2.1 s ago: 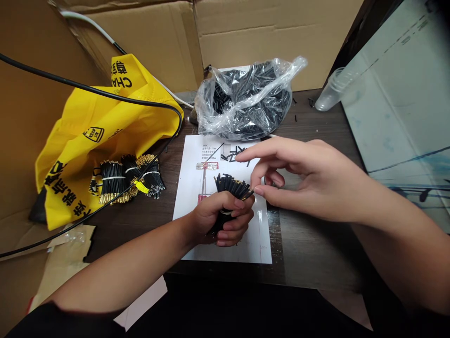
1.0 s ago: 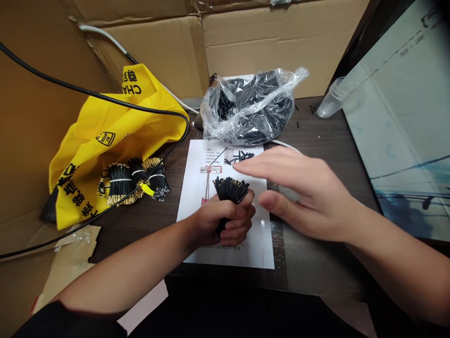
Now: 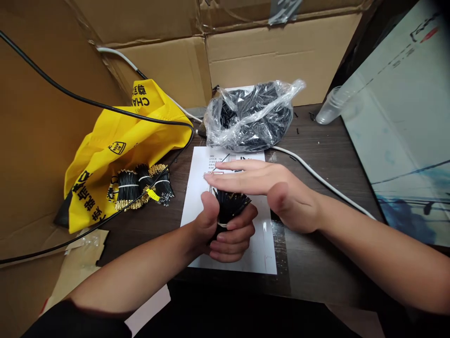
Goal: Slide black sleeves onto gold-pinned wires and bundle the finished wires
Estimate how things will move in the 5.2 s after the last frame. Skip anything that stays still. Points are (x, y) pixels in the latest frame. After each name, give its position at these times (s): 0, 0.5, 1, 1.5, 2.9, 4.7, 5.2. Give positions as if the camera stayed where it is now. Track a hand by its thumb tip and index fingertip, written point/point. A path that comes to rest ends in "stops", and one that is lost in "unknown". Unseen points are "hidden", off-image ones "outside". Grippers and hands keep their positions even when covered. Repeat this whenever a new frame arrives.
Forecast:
bundle of sleeved black wires: (228, 208) (226, 207) (224, 205) (237, 212) (241, 201) hidden hidden
left hand: (204, 194)/(227, 226) (197, 189)/(227, 227) (194, 188)/(224, 225) (213, 173)/(245, 224) (239, 188)/(247, 220) (255, 219)/(259, 188) (257, 219)/(265, 203)
right hand: (284, 203)/(210, 185) (275, 187)/(211, 184) (257, 195)/(207, 182) (233, 205)/(225, 196) (303, 143)/(217, 159) (223, 231)/(214, 198) (232, 226)/(215, 201)

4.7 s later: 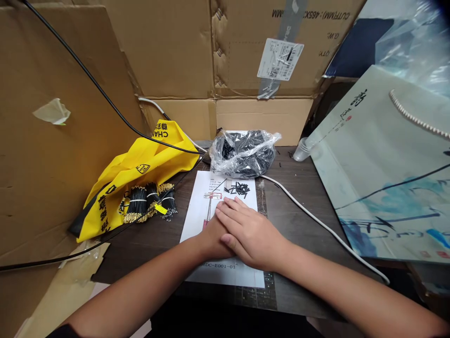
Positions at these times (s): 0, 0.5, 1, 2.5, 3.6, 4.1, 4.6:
bundle of sleeved black wires: hidden hidden (241, 222) (296, 170) (300, 171) stops
bundle of gold-pinned black wires: (167, 200) (167, 200) (167, 200) (167, 200) (164, 208) (215, 192) (261, 205)
white rubber band: (167, 198) (167, 198) (167, 198) (167, 198) hidden (223, 198) (261, 204)
left hand: (248, 234)/(252, 207) (250, 233)/(256, 220) (254, 231)/(257, 195) outside/(238, 312) (158, 221)/(157, 203) (175, 230)/(169, 211) unknown
right hand: (223, 239)/(217, 212) (231, 234)/(219, 214) (243, 232)/(217, 223) (290, 175)/(300, 168) (166, 203)/(164, 204) (219, 208)/(218, 197) (269, 206)/(261, 210)

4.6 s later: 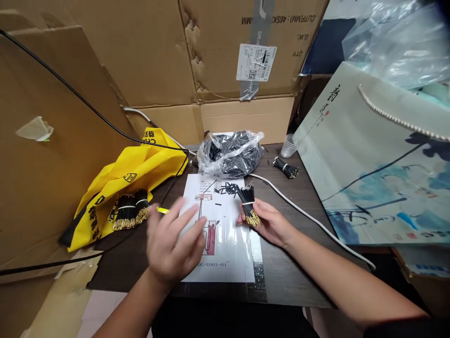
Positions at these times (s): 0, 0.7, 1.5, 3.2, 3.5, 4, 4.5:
bundle of gold-pinned black wires: (247, 204) (238, 186) (236, 186) hidden (245, 189) (238, 193) (236, 190)
white rubber band: (247, 203) (240, 185) (238, 187) hidden (248, 191) (241, 195) hidden
right hand: (252, 204)/(246, 208) (242, 186)/(238, 187) (240, 190)/(233, 187) unknown

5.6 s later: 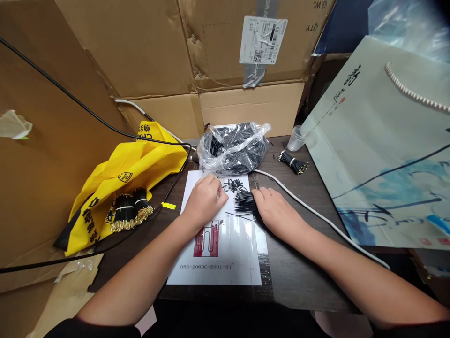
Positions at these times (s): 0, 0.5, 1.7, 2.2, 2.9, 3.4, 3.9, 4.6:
bundle of gold-pinned black wires: (246, 203) (247, 207) (244, 211) (244, 213) (245, 230) (245, 241) (241, 247) (228, 240)
white rubber band: hidden (195, 177) (193, 166) stops
left hand: (219, 190)/(220, 194) (200, 177)/(199, 180) (217, 200)/(219, 193) (220, 203)/(223, 189) (224, 195)/(228, 191) (228, 199)/(240, 198) (226, 205)/(237, 199) (231, 280)/(244, 218)
right hand: (261, 201)/(254, 197) (267, 205)/(255, 202) (264, 213)/(253, 207) (261, 212)/(250, 204) (262, 227)/(251, 219) (262, 237)/(250, 229) (251, 236)/(245, 235) (241, 227)/(232, 218)

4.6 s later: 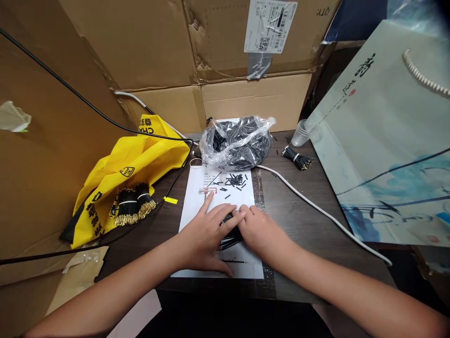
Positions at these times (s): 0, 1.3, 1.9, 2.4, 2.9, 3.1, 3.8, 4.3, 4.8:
bundle of gold-pinned black wires: (231, 235) (231, 238) (209, 237) (201, 232) (205, 222) stops
left hand: (234, 274)/(247, 214) (233, 242)/(236, 212) (216, 238)/(206, 210) (201, 235)/(188, 209) (198, 227)/(195, 211) (195, 225)/(194, 212) (186, 231)/(192, 221) (187, 230)/(190, 218) (208, 252)/(201, 211)
right hand: (244, 223)/(235, 213) (239, 234)/(229, 221) (217, 223)/(208, 220) (199, 220)/(193, 219) (227, 222)/(219, 217) (231, 231)/(230, 228) (229, 209)/(225, 206) (229, 214)/(222, 210) (219, 257)/(216, 218)

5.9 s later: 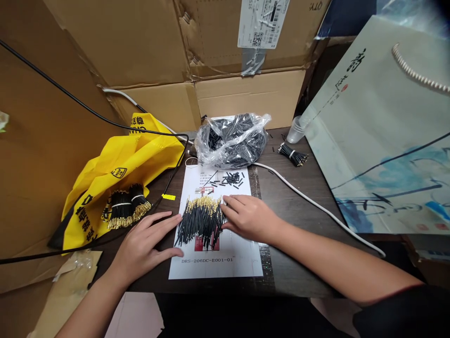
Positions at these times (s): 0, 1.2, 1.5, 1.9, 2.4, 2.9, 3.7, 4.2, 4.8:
bundle of gold-pinned black wires: (202, 221) (208, 220) (207, 221) (208, 222) (214, 225) (215, 221) (214, 225) (215, 223) (215, 221)
left hand: (178, 251)/(180, 219) (198, 243)/(199, 213) (198, 244)/(197, 212) (204, 252)/(205, 208) (221, 253)/(220, 206) (222, 249)/(222, 203) (223, 253)/(225, 209) (224, 257)/(227, 208) (223, 245)/(225, 206)
right hand: (222, 227)/(224, 209) (228, 220)/(218, 210) (227, 220)/(220, 212) (228, 218)/(216, 213) (220, 218)/(214, 200) (221, 220)/(211, 198) (226, 217)/(231, 219) (229, 217)/(233, 218) (228, 217)/(230, 216)

